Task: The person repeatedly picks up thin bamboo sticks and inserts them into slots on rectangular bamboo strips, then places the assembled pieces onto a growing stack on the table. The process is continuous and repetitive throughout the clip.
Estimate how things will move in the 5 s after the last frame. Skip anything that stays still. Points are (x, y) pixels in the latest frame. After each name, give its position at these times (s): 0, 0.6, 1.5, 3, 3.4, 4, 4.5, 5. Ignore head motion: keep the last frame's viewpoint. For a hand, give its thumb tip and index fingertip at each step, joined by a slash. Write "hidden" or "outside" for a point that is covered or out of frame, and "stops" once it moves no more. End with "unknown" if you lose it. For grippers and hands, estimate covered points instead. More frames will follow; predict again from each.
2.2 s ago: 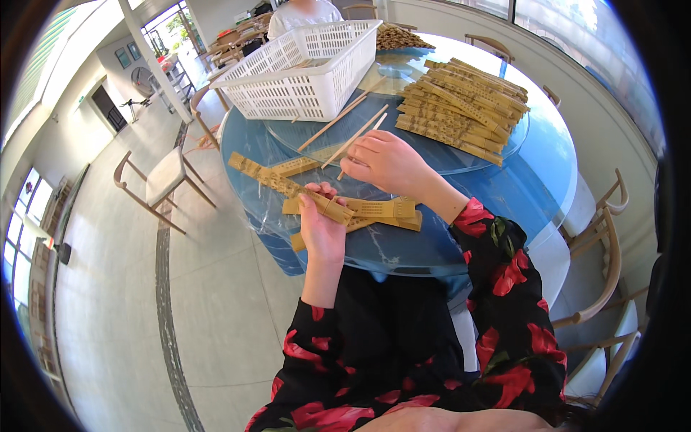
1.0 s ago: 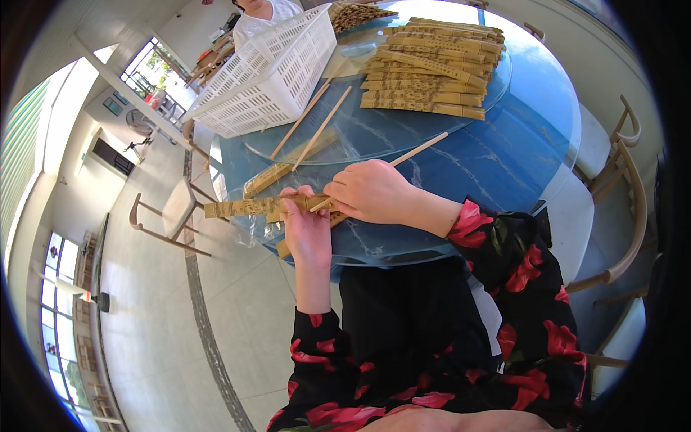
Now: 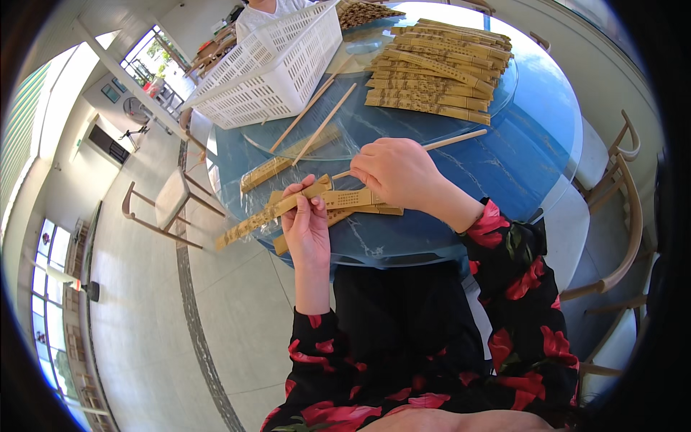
printed tan paper chopstick sleeve: (272, 213) (270, 213) (269, 211) (264, 207) (276, 202) (298, 196) (291, 193) (285, 190)
thin bamboo chopstick: (406, 154) (406, 160) (376, 173) (339, 205) (334, 214) hidden hidden hidden
left hand: (296, 197)/(294, 185) (300, 197)/(297, 186) (303, 196)/(301, 185) (267, 204)/(282, 181) (276, 196)/(279, 190) (303, 193)/(307, 189) (292, 194)/(298, 191) (303, 194)/(309, 187)
right hand: (354, 172)/(362, 173) (352, 180)/(361, 180) (362, 182)/(348, 164) (365, 208)/(365, 203) (360, 224)/(364, 219) (357, 228)/(361, 222) (348, 226)/(355, 218) (347, 218)/(352, 214)

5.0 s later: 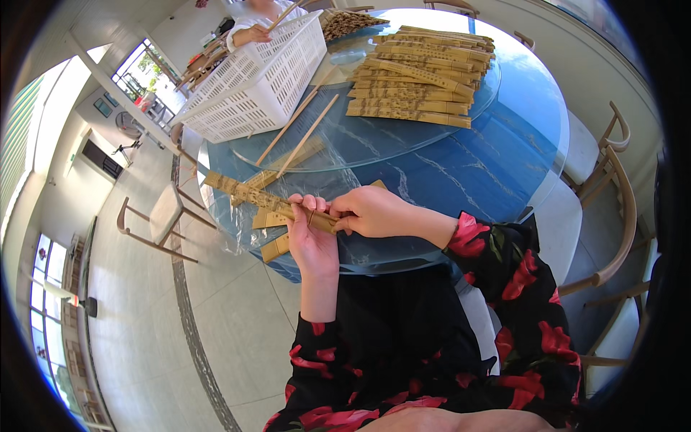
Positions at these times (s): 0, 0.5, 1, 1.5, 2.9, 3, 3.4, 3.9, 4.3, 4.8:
printed tan paper chopstick sleeve: (272, 202) (285, 210) (402, 73) (403, 86) hidden hidden hidden hidden hidden hidden
printed tan paper chopstick sleeve: hidden hidden (324, 219) (324, 219) (324, 219) (324, 219) (325, 218) (325, 216) (330, 201) (291, 194)
left hand: (289, 206)/(295, 198) (306, 200)/(311, 178) (313, 199)/(316, 179) (315, 202)/(319, 190) (339, 215)/(335, 201) (338, 213)/(335, 201) (337, 214)/(334, 201) (338, 213)/(334, 202) (324, 209)/(324, 200) (255, 197)/(250, 193)
right hand: (333, 227)/(338, 223) (339, 180)/(344, 193) (461, 73)/(454, 78) (393, 111)/(388, 102) (369, 211)/(356, 193) (369, 209)/(356, 193) (365, 206)/(358, 195) (362, 202)/(367, 196) (353, 172)/(355, 168) (348, 156)/(331, 164)

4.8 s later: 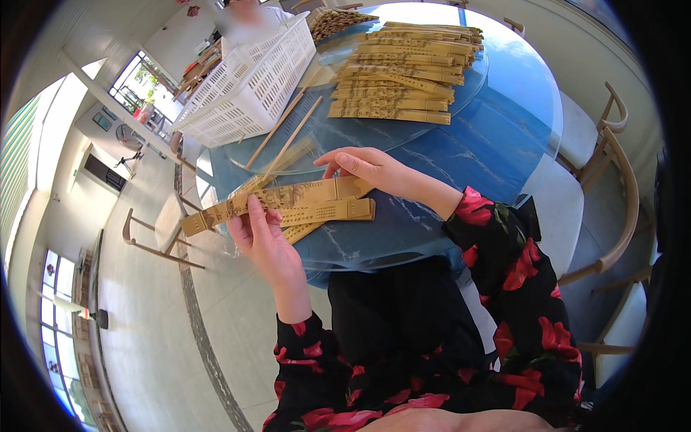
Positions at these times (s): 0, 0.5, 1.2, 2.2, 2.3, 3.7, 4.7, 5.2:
printed tan paper chopstick sleeve: (279, 199) (298, 214) (293, 215) (299, 212) (299, 212) (281, 220) (270, 227) (275, 216)
thin bamboo chopstick: (293, 136) (293, 136) (293, 136) (293, 136) (293, 136) (371, 134) (376, 154) (375, 177)
left hand: (246, 204)/(242, 200) (312, 195)/(314, 190) (321, 200)/(321, 196) (335, 206)/(332, 188) (336, 206)/(333, 188) (322, 201)/(319, 185) (315, 205)/(310, 191) (309, 206)/(301, 187)
right hand: (331, 157)/(317, 166) (333, 196)/(333, 205) (342, 206)/(347, 215) (341, 201)/(347, 209) (341, 201)/(347, 209) (378, 138)/(353, 133) (377, 162)/(358, 165) (361, 186)/(353, 181)

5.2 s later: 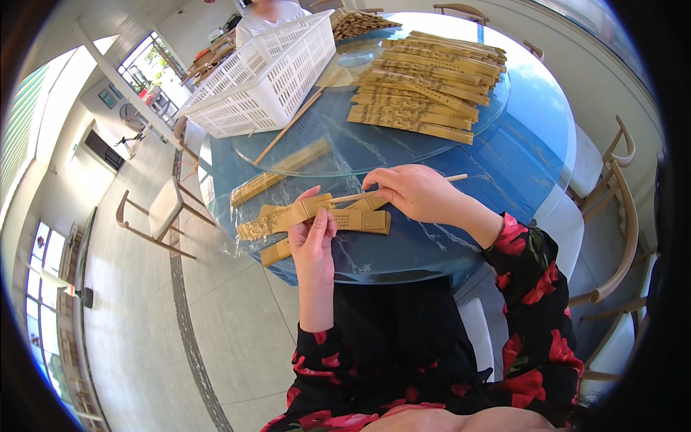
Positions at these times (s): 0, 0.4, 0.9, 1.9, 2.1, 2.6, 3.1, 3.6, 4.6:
printed tan paper chopstick sleeve: (286, 217) (283, 218) (285, 215) (272, 225) (266, 220) (273, 210) (294, 185) (295, 219) (287, 220)
thin bamboo chopstick: (395, 189) (389, 193) (388, 197) (350, 196) (338, 209) (335, 211) hidden hidden hidden
left hand: (322, 209)/(315, 189) (317, 207)/(328, 187) (316, 209)/(343, 194) (290, 209)/(300, 204) (312, 205)/(319, 200) (305, 216)/(304, 194) (345, 217)/(345, 187) (320, 213)/(331, 194) (323, 207)/(331, 202)
right hand: (378, 195)/(370, 189) (373, 200)/(365, 195) (371, 202)/(358, 189) (390, 182)/(391, 183) (377, 207)/(378, 205) (369, 216)/(361, 213) (368, 222)/(364, 216) (368, 213)/(366, 222) (377, 201)/(376, 210)

